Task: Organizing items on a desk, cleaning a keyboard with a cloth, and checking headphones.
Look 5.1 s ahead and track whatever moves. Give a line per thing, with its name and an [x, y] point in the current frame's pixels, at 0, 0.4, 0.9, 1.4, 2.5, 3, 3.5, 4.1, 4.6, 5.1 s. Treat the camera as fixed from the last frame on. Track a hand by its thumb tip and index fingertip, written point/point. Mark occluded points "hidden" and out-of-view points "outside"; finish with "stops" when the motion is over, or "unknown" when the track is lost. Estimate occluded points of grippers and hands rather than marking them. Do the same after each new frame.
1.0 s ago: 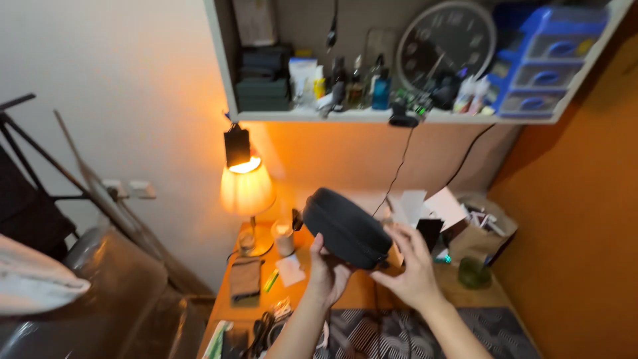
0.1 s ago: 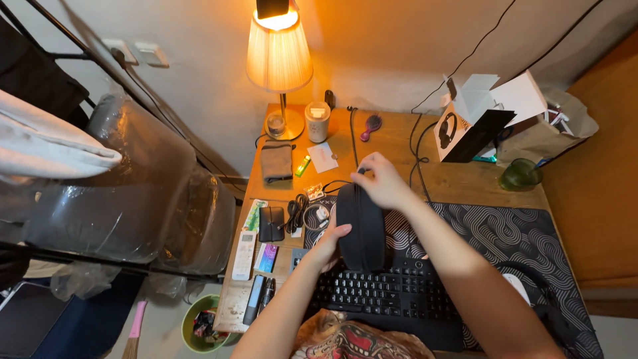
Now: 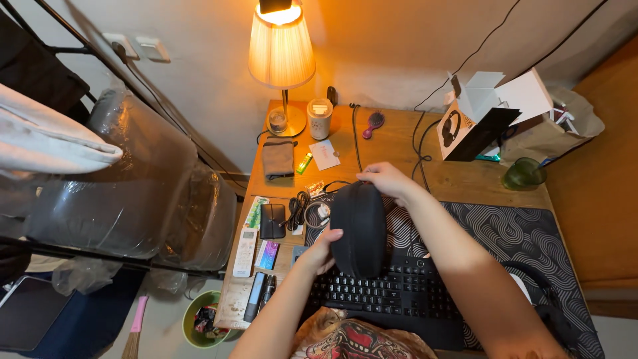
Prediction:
black zippered headphone case: [358, 229] [320, 203] [313, 193] [325, 205] [246, 253] [237, 273] [236, 286] [246, 279] [283, 272] [283, 263]
coiled black cable: [297, 210] [297, 210] [297, 210] [297, 210] [297, 210] [301, 203] [297, 202] [308, 187] [252, 226] [266, 208]
left hand: [339, 234]/[341, 210] [290, 211]/[323, 203] [274, 204]/[306, 188] [288, 210]/[320, 198] [174, 235]/[211, 205] [182, 254]/[223, 240] [185, 265]/[226, 255] [196, 254]/[225, 241] [243, 237]/[278, 231] [237, 222]/[282, 204]
right hand: [359, 176]/[362, 182] [350, 222]/[344, 231] [345, 231]/[344, 243] [357, 209]/[365, 182] [292, 268]/[279, 249] [307, 204]/[308, 200] [293, 204]/[305, 194] [305, 187]/[319, 188] [269, 228]/[261, 216] [302, 200]/[298, 183]

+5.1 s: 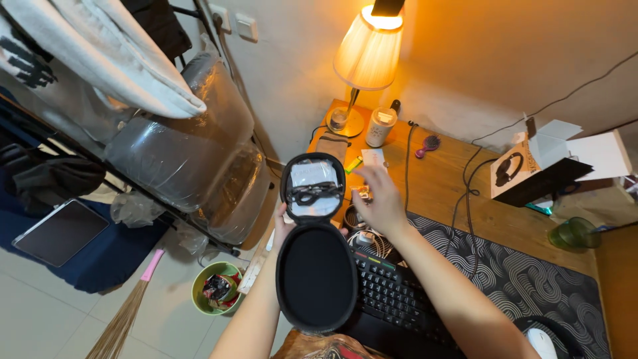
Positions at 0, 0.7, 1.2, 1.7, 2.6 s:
black zippered headphone case: [315, 249] [353, 181] [347, 183] [352, 185] [385, 238]
left hand: [285, 199]/[327, 195] [312, 193]/[344, 189] [317, 191]/[340, 189] [325, 188]/[347, 190] [351, 208]/[369, 224]
right hand: [350, 195]/[351, 178] [361, 203]/[379, 185] [363, 218]/[374, 218] [365, 231]/[371, 225] [413, 201]/[408, 194]

